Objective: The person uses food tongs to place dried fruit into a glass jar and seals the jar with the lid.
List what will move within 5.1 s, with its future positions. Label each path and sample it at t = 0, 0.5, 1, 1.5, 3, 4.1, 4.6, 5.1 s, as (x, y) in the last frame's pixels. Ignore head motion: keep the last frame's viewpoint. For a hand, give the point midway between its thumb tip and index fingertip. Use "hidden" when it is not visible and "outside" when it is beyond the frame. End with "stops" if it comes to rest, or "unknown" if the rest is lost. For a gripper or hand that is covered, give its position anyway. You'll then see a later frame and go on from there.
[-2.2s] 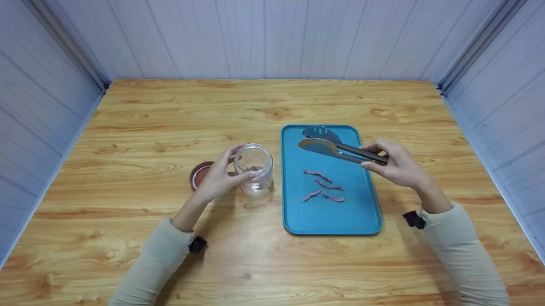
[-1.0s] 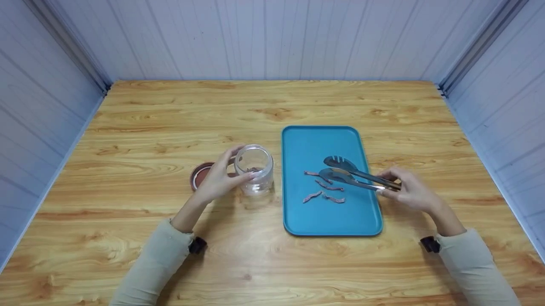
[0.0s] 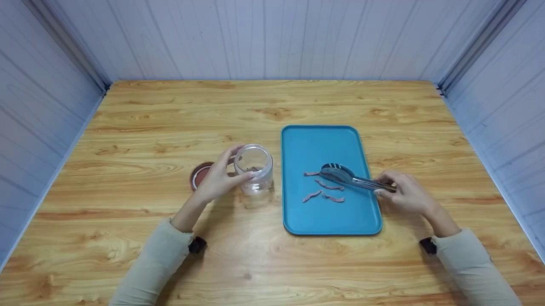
metal food tongs: (364, 183) (365, 183) (366, 179) (369, 170) (320, 156) (344, 155) (373, 166) (385, 182)
reddish dried fruit strip: (318, 173) (318, 172) (318, 170) (317, 157) (259, 152) hidden hidden hidden
right hand: (372, 187) (372, 186) (373, 183) (375, 173) (328, 159) (354, 160) (381, 171) (394, 185)

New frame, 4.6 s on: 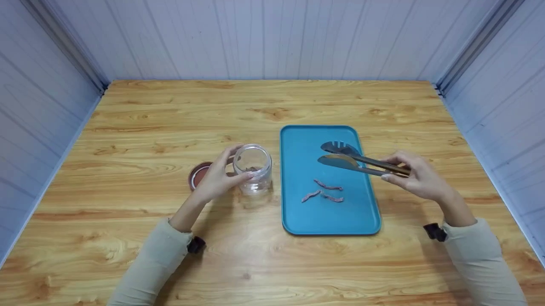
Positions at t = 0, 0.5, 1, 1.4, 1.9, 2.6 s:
metal food tongs: (371, 166) (383, 181) (386, 191) (385, 192) stops
right hand: (380, 170) (392, 185) (393, 193) (393, 195) stops

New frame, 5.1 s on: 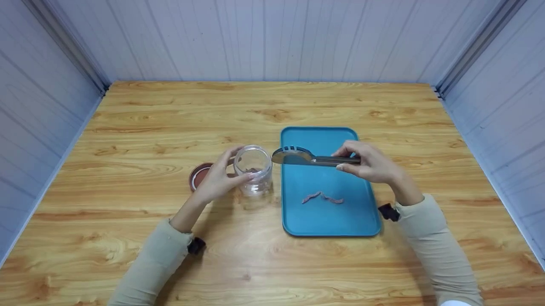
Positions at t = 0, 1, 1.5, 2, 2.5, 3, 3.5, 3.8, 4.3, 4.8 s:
metal food tongs: (326, 161) (364, 172) (379, 189) (385, 200) (387, 203) (385, 204) (385, 202) (386, 195) (380, 179) (359, 171)
reddish dried fruit strip: (332, 200) (332, 200) (332, 200) (332, 200) (332, 200) (332, 200) (332, 197) (331, 188) (323, 174) (302, 168)
right hand: (334, 163) (370, 176) (385, 191) (391, 202) (393, 205) (393, 207) (393, 204) (394, 198) (387, 182) (368, 173)

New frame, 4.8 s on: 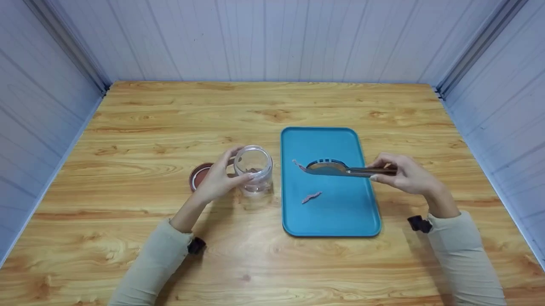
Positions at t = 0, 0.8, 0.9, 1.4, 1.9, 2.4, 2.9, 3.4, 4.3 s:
metal food tongs: (359, 172) (330, 161) (326, 160) (314, 156) (331, 156) (360, 168) (367, 186) (366, 191) (366, 192)
reddish dried fruit strip: (302, 168) (272, 162) (267, 160) hidden hidden hidden hidden hidden hidden
right hand: (368, 174) (337, 162) (334, 161) (319, 158) (337, 157) (365, 170) (371, 187) (369, 192) (370, 193)

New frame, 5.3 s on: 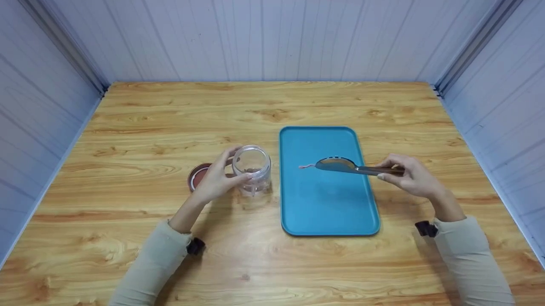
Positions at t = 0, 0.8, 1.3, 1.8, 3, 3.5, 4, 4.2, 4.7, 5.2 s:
metal food tongs: (370, 171) (344, 153) (323, 151) (315, 152) (349, 145) (373, 143) (394, 151) (399, 156) (409, 165) (413, 173)
reddish dried fruit strip: (310, 166) (284, 151) (263, 150) hidden hidden hidden hidden hidden hidden hidden
right hand: (375, 173) (352, 155) (331, 152) (323, 154) (352, 150) (375, 148) (394, 154) (399, 159) (409, 167) (413, 172)

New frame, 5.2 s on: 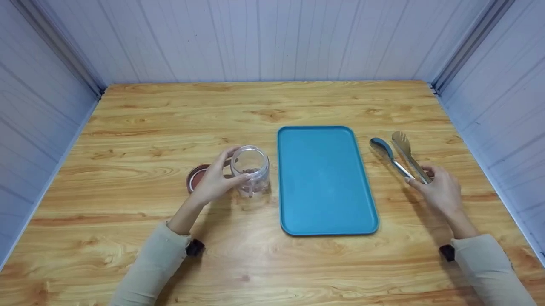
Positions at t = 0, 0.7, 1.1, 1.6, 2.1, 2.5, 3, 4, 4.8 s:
metal food tongs: (410, 172) (407, 181) stops
right hand: (411, 171) (403, 178) (401, 181) (408, 176) (413, 158) (393, 150) (356, 150) (292, 161) (268, 166)

